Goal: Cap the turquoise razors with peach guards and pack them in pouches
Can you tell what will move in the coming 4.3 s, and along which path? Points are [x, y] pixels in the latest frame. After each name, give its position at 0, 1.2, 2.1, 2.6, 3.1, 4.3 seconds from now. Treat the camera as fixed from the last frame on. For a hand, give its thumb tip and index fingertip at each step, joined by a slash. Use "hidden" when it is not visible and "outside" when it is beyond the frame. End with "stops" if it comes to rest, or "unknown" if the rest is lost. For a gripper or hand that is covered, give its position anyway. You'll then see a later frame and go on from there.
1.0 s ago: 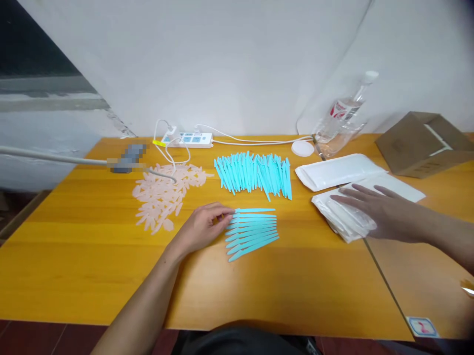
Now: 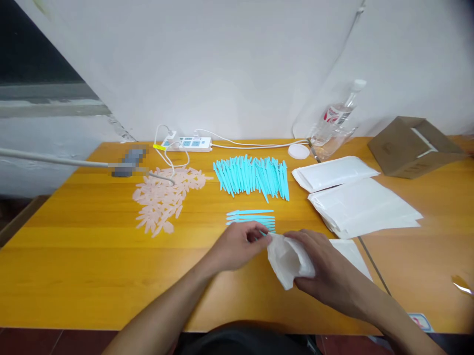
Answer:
white paper pouch: [311, 259] [310, 240] [312, 243] [307, 236] [313, 243] [323, 248]
turquoise razor: [253, 221] [253, 221] [253, 221] [253, 221] [253, 221] [263, 222]
peach razor guard: [233, 213] hidden hidden [226, 201] hidden hidden
left hand: [270, 235]/[271, 234] [247, 214]/[244, 198] [256, 209]/[255, 214] [242, 212]/[238, 199] [257, 218]/[257, 220] [261, 228]/[264, 227]
right hand: [302, 273]/[282, 240] [285, 254]/[281, 215] [291, 258]/[288, 214] [293, 259]/[292, 211] [297, 261]/[295, 216] [310, 271]/[322, 218]

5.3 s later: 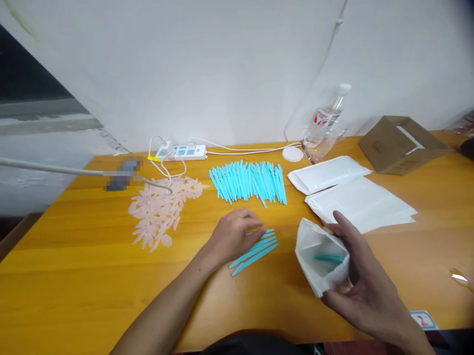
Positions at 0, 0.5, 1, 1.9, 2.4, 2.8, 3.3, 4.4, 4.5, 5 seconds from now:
white paper pouch: [324, 258] [309, 253] [312, 254] [312, 260] [313, 261] [301, 256] [312, 258] [309, 267] [307, 269] [295, 259]
turquoise razor: [259, 232] [238, 216] hidden hidden hidden hidden hidden hidden hidden hidden
turquoise razor: [256, 246] [256, 246] [256, 246] [256, 246] [255, 224] [272, 250] hidden hidden hidden hidden
turquoise razor: [253, 253] [253, 253] [253, 253] [253, 253] [253, 253] [253, 253] [262, 249] hidden hidden hidden
turquoise razor: [255, 259] [255, 259] [255, 259] [255, 259] [255, 259] [255, 259] [255, 259] [264, 254] [263, 254] [285, 252]
left hand: [266, 231]/[268, 231] [237, 214]/[232, 190] [265, 234]/[269, 227] [271, 245]/[277, 232] [243, 231]/[253, 224] [263, 262]/[258, 230] [259, 256]/[260, 255] [260, 259]/[262, 259] [253, 256]/[254, 261] [285, 279]/[270, 239]
right hand: [317, 274]/[336, 218] [302, 272]/[310, 218] [309, 276]/[318, 220] [309, 279]/[320, 223] [310, 278]/[318, 223] [296, 275]/[303, 218] [311, 278]/[320, 219] [310, 284]/[322, 223] [310, 286]/[321, 226] [296, 281]/[309, 219]

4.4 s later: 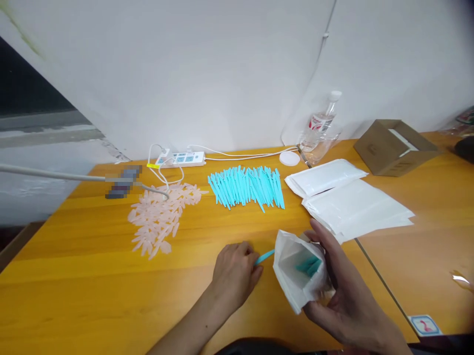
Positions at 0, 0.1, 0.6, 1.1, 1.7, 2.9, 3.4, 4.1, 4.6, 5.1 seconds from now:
white paper pouch: [302, 270] [300, 272] [288, 262] [250, 238] [326, 170] stops
turquoise razor: [262, 258] [261, 259] [281, 256] hidden hidden hidden hidden hidden hidden hidden
turquoise razor: hidden hidden hidden hidden hidden [225, 209] [238, 228] [236, 232] [240, 232] [244, 235]
peach razor guard: hidden hidden hidden hidden hidden hidden hidden [182, 238] [213, 231] [230, 236]
left hand: [258, 264]/[260, 264] [251, 261]/[252, 266] [275, 283]/[260, 243] [249, 257]/[239, 213] [296, 228]/[291, 201] [223, 204]/[225, 211] [174, 240]/[177, 236] [177, 236]/[185, 235] [205, 238]/[213, 229] [219, 243]/[229, 233]
right hand: [306, 288]/[315, 227] [306, 290]/[314, 229] [292, 285]/[302, 223] [242, 273]/[269, 215] [333, 171]/[321, 164] [230, 207]/[230, 214] [240, 231]/[235, 236] [243, 234]/[233, 233] [246, 234]/[237, 234] [246, 237]/[237, 236]

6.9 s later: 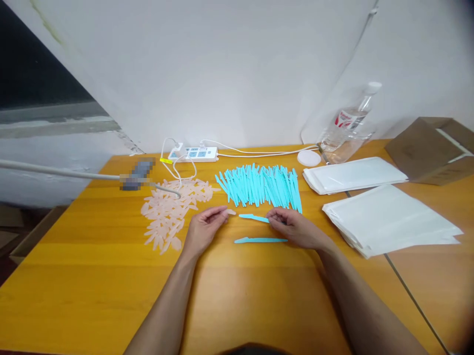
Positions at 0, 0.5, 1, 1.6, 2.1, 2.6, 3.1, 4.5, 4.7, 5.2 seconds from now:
turquoise razor: [261, 240] [261, 240] [261, 240] [261, 240] [266, 242] [270, 271] [264, 287] stops
turquoise razor: [260, 219] [259, 220] [256, 222] [258, 232] [266, 238] [269, 266] [264, 280] stops
turquoise razor: hidden hidden hidden hidden hidden [256, 190] [261, 186] [260, 223] stops
peach razor guard: [231, 212] [235, 219] [239, 221] [245, 234] [243, 248] [242, 263] [240, 281] stops
left hand: [228, 213]/[227, 208] [231, 220]/[235, 221] [232, 222]/[236, 223] [239, 231]/[243, 234] [255, 244]/[260, 236] [257, 277]/[264, 265] [189, 253]/[197, 238] [230, 219]/[231, 219] [230, 220]/[232, 220] [229, 231]/[234, 228]
right hand: [268, 219]/[269, 225] [267, 221]/[266, 227] [266, 223]/[265, 228] [264, 231]/[262, 236] [263, 202]/[264, 205] [255, 188]/[257, 189] [262, 193]/[262, 191] [263, 223]/[261, 226] stops

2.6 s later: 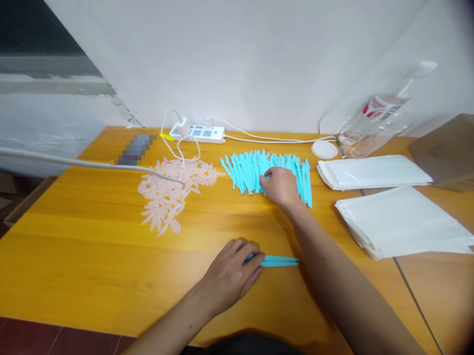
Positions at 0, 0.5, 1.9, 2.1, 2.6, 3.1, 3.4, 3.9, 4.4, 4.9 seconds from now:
turquoise razor: [273, 264] [266, 279] stops
turquoise razor: [273, 258] [266, 272] stops
turquoise razor: [264, 179] [272, 175] [267, 214] [267, 214] [267, 214] [268, 214] [267, 216] [263, 227] [269, 261] [267, 265]
peach razor guard: [244, 253] [241, 271] stops
peach razor guard: hidden hidden [236, 216] [234, 218] [239, 215] [247, 212] [244, 212] [247, 226] [247, 259] [243, 263]
left hand: [260, 269]/[268, 258] [189, 239]/[199, 224] [235, 207]/[235, 207] [235, 209]/[237, 208] [233, 219]/[239, 216] [238, 220]/[248, 214] [236, 220]/[246, 213] [245, 232]/[254, 226] [243, 261]/[251, 255] [193, 226]/[199, 218]
right hand: [264, 177]/[265, 178] [273, 183]/[273, 181] [271, 214]/[267, 217] [271, 215]/[267, 217] [271, 214]/[267, 218] [270, 215]/[266, 218] [269, 217]/[265, 220] [265, 229]/[263, 234] [269, 229]/[268, 235] [267, 176]/[272, 175]

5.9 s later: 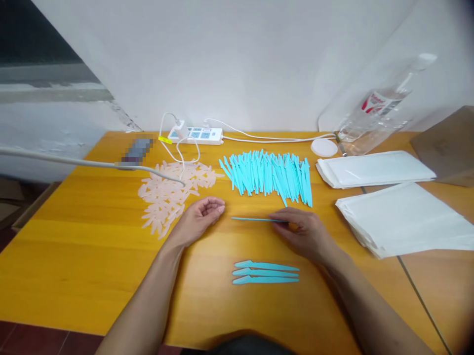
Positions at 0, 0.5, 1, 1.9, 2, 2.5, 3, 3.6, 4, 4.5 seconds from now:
turquoise razor: [260, 220] [261, 215] [262, 213] [256, 209] [256, 210] [254, 211] [264, 247] [269, 255] [266, 258] [266, 258]
peach razor guard: [221, 206] [224, 207] [225, 210] [227, 206] [228, 208] [234, 211] [249, 246] [252, 257] [246, 259] [246, 259]
left hand: [224, 208]/[223, 207] [223, 212]/[226, 207] [225, 213]/[227, 208] [224, 211]/[225, 204] [227, 212]/[227, 205] [230, 213]/[231, 208] [246, 247]/[245, 254] [250, 257]/[259, 259] [248, 255]/[259, 249] [195, 237]/[200, 228]
right hand: [276, 223]/[268, 221] [279, 223]/[264, 219] [280, 218]/[270, 213] [281, 218]/[269, 209] [280, 218]/[269, 210] [278, 220]/[267, 211] [279, 247]/[276, 247] [294, 204]/[292, 205] [288, 190]/[289, 189] [283, 187]/[283, 191]

